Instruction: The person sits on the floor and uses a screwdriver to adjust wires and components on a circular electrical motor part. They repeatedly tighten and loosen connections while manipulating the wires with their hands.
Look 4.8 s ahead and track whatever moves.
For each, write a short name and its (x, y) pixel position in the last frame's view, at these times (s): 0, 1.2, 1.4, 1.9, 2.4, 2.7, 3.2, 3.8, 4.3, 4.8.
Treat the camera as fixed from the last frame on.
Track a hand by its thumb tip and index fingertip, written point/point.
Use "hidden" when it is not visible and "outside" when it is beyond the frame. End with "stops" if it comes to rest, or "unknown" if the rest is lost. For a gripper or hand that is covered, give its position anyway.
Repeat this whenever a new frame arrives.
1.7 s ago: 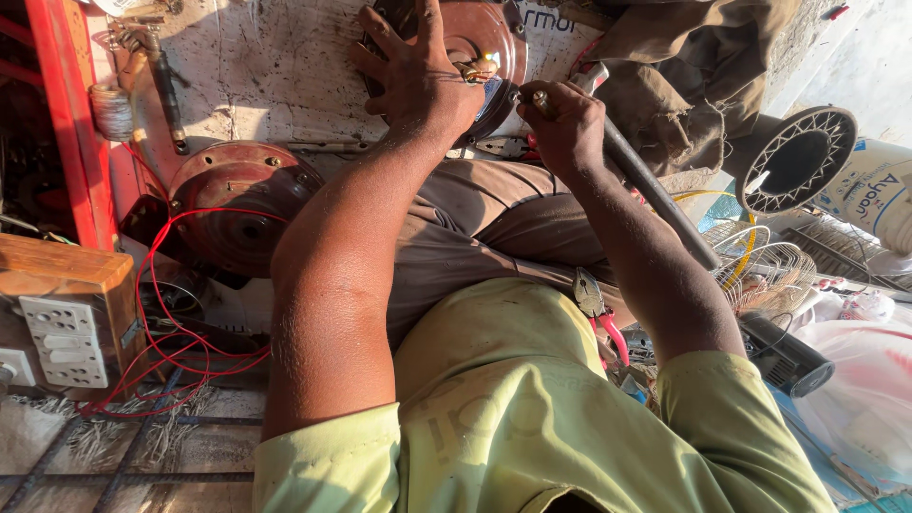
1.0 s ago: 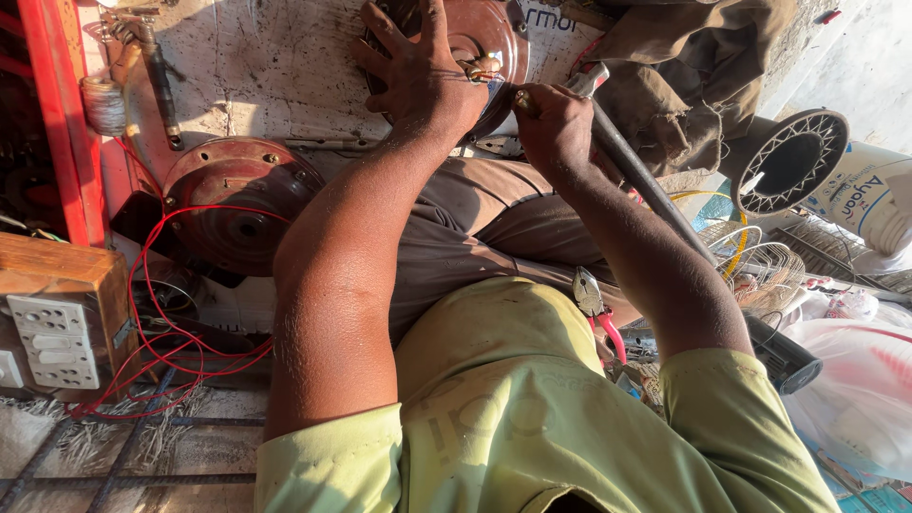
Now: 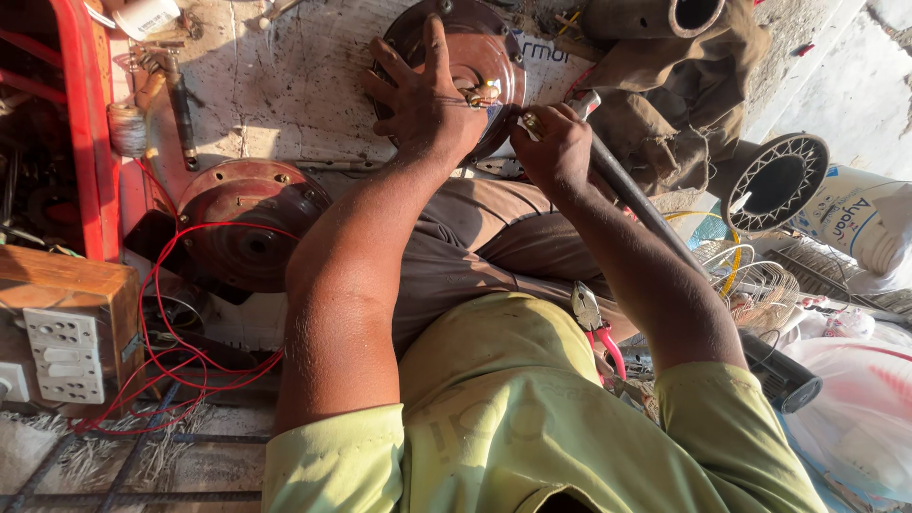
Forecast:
round brown fan motor with shaft and wires: (459, 78) (460, 85) (455, 75) (455, 75) (455, 75) (455, 75) (454, 63) (413, 25) stops
long yellow screwdriver with green handle: hidden outside outside outside (443, 176) (530, 246) (637, 233) (560, 183) (559, 180) (552, 185)
yellow utility knife: (527, 120) (573, 70) (573, 52) stops
left hand: (480, 103)/(427, 11) (437, 65)/(412, 20) outside outside (393, 102)/(411, 109) (142, 102)/(196, 96) (438, 67)/(417, 51) (402, 4)/outside (401, 15)/outside (395, 7)/outside
right hand: (514, 119)/(522, 115) (579, 59)/(574, 57) (619, 99)/(609, 87) (640, 152)/(636, 118) (518, 225)/(502, 196) (619, 282)/(594, 261) (692, 300)/(697, 273) (608, 237)/(609, 212) (607, 236)/(608, 211) (606, 229)/(590, 211)

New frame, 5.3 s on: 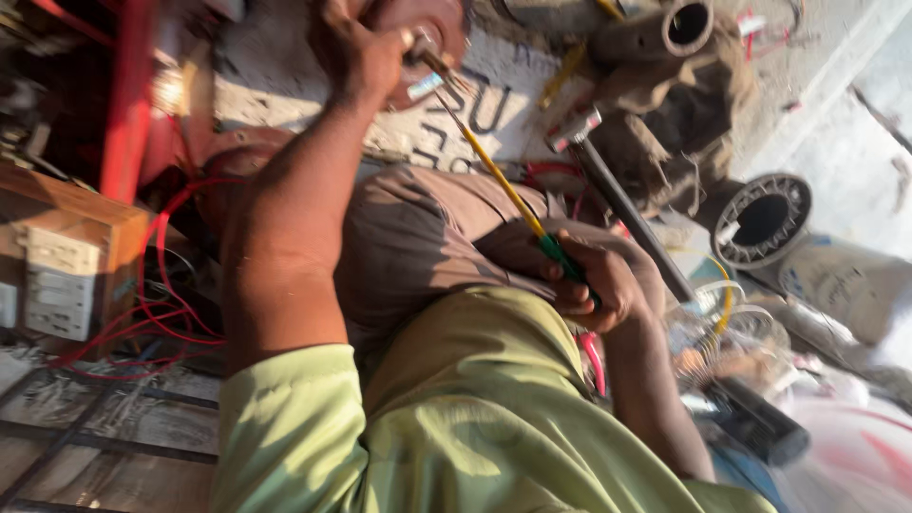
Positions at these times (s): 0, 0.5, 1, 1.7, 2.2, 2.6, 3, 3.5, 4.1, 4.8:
round brown fan motor with shaft and wires: (410, 40) (415, 30) (411, 15) (402, 22) (387, 62) (383, 61) (385, 61) (381, 63) (430, 34) (427, 48)
long yellow screwdriver with green handle: (513, 194) (527, 190) (521, 164) (521, 171) (556, 204) (548, 210) (547, 193) (544, 182) (526, 185) (524, 204)
left hand: (403, 14)/outside (403, 6)/outside (401, 12)/outside (393, 4)/outside (377, 79)/(316, 62) (379, 83)/(337, 68) (394, 64)/(388, 42) (356, 60)/(347, 22) (436, 12)/(402, 4) (431, 23)/(398, 2)
right hand: (570, 226)/(550, 217) (586, 224)/(565, 222) (578, 233)/(562, 231) (586, 236)/(574, 230) (608, 288)/(609, 248) (601, 282)/(600, 253) (597, 269)/(599, 240) (598, 256)/(602, 228) (590, 249)/(582, 235) (593, 239)/(574, 239)

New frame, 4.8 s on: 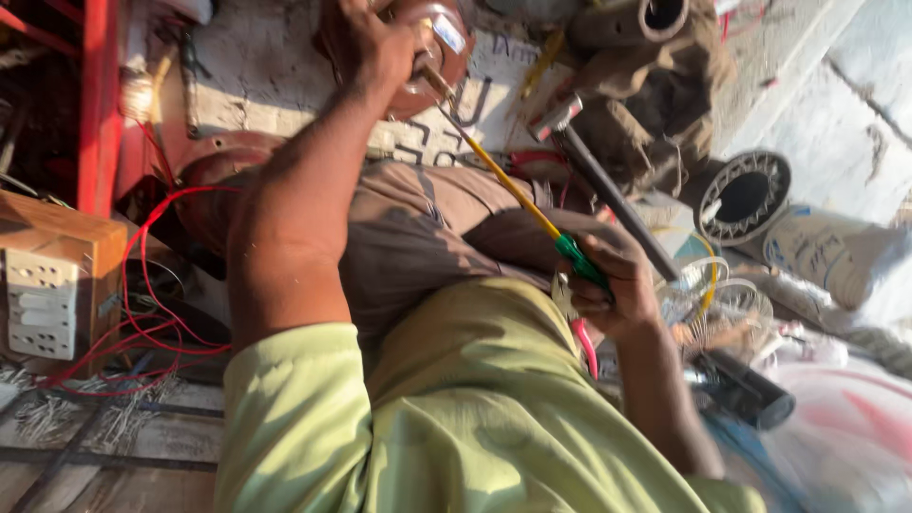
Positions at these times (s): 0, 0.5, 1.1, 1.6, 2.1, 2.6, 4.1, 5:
round brown fan motor with shaft and wires: (418, 46) (429, 42) (410, 49) (400, 49) (377, 58) (417, 53) (416, 38) (423, 50)
long yellow screwdriver with green handle: (524, 202) (521, 193) (511, 192) (523, 188) (581, 210) (548, 191) (538, 175) (539, 190)
left hand: (420, 19)/outside (418, 25)/outside (408, 20)/outside (399, 31)/(368, 22) (354, 55)/(332, 35) (406, 29)/outside (403, 27)/outside (405, 25)/outside
right hand: (595, 235)/(575, 236) (597, 247)/(573, 244) (561, 263)/(558, 250) (594, 245)/(588, 247) (623, 282)/(625, 247) (594, 258)/(599, 231) (604, 244)/(590, 224) (590, 251)/(585, 236)

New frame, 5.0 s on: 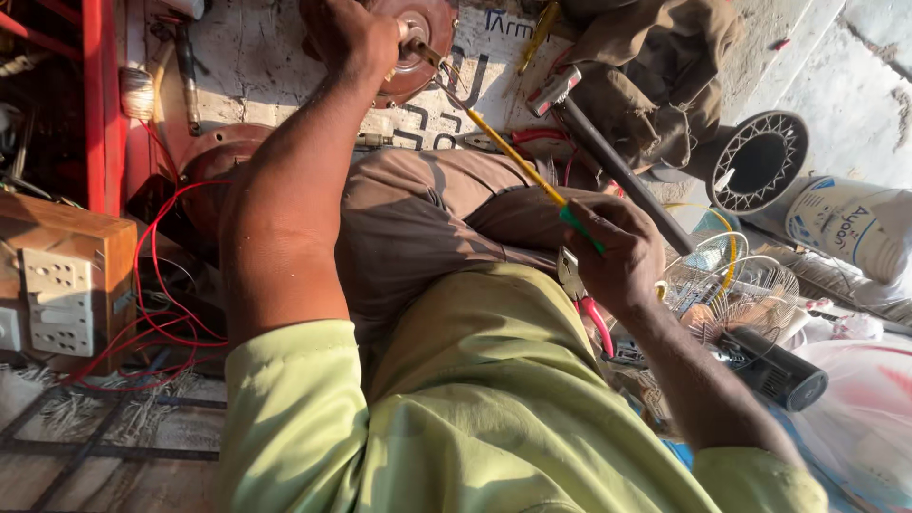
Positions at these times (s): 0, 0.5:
right hand: (579, 224)/(574, 210) (600, 188)/(573, 198)

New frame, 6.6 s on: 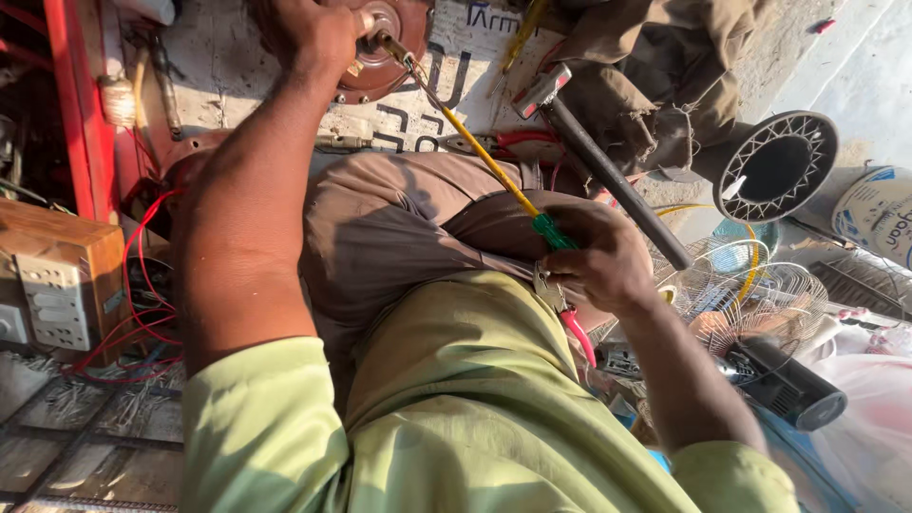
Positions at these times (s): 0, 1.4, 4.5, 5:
long yellow screwdriver with green handle: (499, 171) (523, 169) (497, 178) (496, 170)
right hand: (559, 244)/(553, 212) (577, 229)/(577, 207) (557, 296)/(557, 276) (566, 294)/(549, 273)

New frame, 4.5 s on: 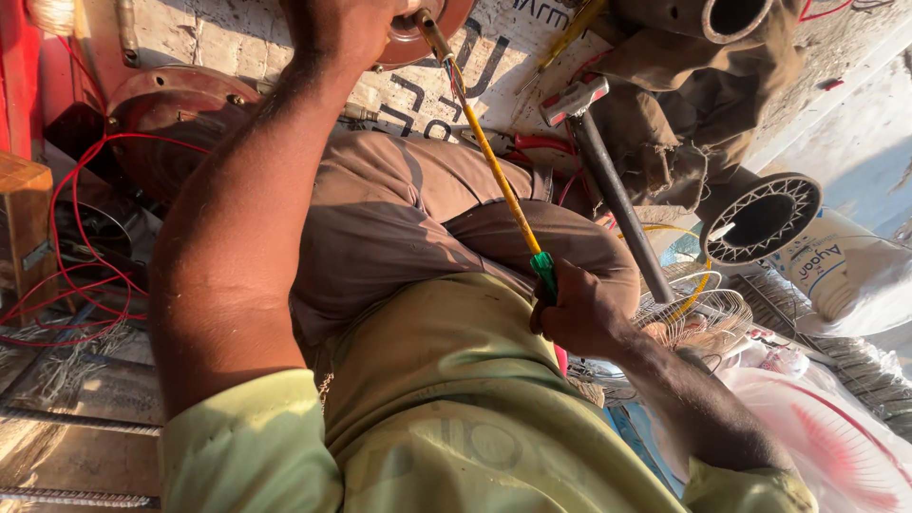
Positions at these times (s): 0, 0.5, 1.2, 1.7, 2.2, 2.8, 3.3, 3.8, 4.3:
round brown fan motor with shaft and wires: hidden hidden outside (381, 17) (367, 16) (421, 8) (443, 4) (449, 8) (453, 3)
long yellow screwdriver with green handle: (504, 185) (506, 178) (593, 182) (569, 164) (546, 162) (555, 197) (545, 200) (540, 198) (541, 188)
right hand: (540, 316)/(544, 297) (554, 320)/(541, 296) (594, 311)/(589, 271) (569, 294)/(574, 258) (565, 290)/(576, 258) (597, 281)/(608, 254) (583, 275)/(592, 251) (571, 280)/(588, 244) (597, 294)/(603, 273)

